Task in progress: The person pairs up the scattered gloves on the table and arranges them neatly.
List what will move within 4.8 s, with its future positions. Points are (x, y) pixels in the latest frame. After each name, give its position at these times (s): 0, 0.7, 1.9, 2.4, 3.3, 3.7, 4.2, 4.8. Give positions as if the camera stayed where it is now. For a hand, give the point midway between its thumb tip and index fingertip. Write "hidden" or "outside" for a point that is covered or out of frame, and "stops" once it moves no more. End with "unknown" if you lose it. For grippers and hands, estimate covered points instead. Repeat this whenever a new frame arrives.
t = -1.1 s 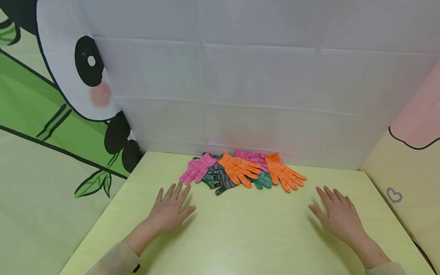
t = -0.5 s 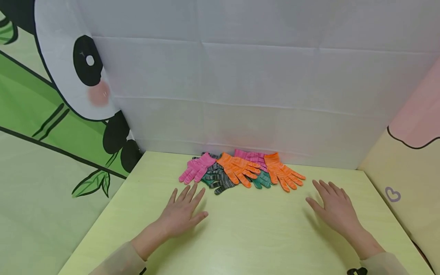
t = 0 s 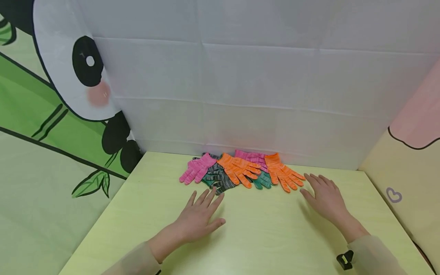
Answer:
orange knit glove: (281, 171) (280, 171) (286, 173) (294, 182) (294, 183) (298, 188) (303, 193) (299, 193)
right hand: (296, 182) (282, 178) (285, 186) (295, 190) (285, 186) (293, 193) (297, 195) (289, 200)

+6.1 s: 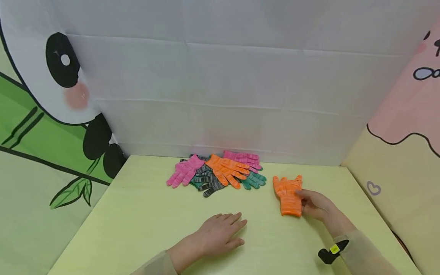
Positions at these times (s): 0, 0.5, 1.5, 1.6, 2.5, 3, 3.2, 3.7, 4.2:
orange knit glove: (289, 196) (292, 193) (294, 213) (294, 213) (295, 214) (298, 214) (296, 212) (299, 219) (299, 219)
left hand: (239, 230) (238, 234) (242, 237) (242, 237) (245, 236) (245, 238) (244, 238) (244, 237) (233, 204)
right hand: (287, 190) (290, 188) (289, 205) (290, 206) (293, 218) (292, 218) (287, 220) (303, 221) (304, 223)

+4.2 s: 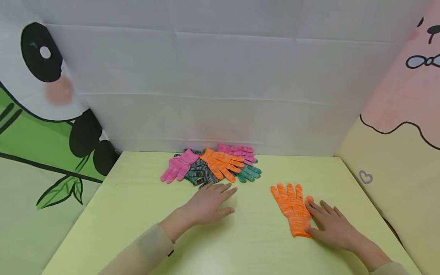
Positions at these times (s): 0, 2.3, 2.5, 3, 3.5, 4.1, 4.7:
orange knit glove: (221, 163) hidden (221, 149) (226, 151) (232, 169) (235, 187) (239, 204)

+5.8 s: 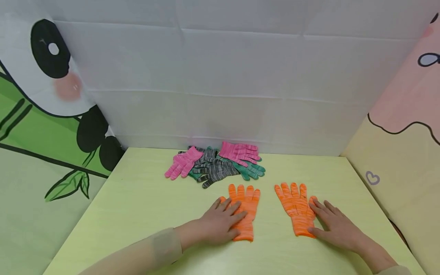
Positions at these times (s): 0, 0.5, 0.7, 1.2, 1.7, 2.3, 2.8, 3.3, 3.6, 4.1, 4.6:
orange knit glove: (244, 211) (247, 207) (246, 205) (247, 204) (246, 202) (263, 203) (257, 217) (257, 217) (254, 209) stops
left hand: (237, 221) (245, 220) (248, 228) (246, 222) (246, 212) (250, 199) (239, 216) (258, 229) (255, 222) (238, 206) (233, 205)

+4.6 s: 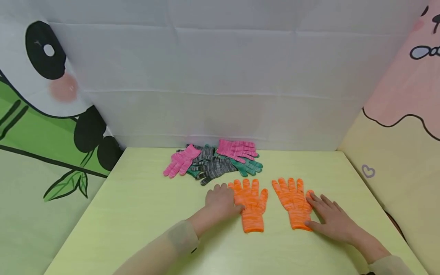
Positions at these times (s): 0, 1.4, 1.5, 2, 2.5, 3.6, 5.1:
orange knit glove: (251, 205) (244, 204) (245, 204) (252, 205) (271, 190) (302, 200) (294, 202)
left hand: (231, 201) (230, 202) (231, 203) (240, 196) (259, 184) (291, 194) (276, 194)

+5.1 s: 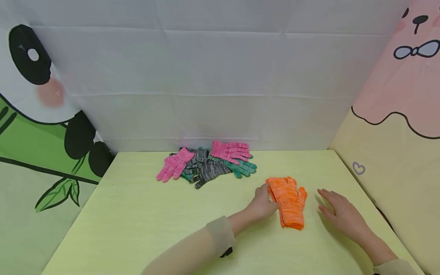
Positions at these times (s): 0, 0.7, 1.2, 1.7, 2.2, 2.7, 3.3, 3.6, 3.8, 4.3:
left hand: (271, 194) (284, 225) (282, 223) (281, 224) stops
right hand: (311, 199) (299, 190) (298, 190) (297, 188) (292, 179) (282, 177) (285, 173) (283, 176) (287, 176) (290, 176)

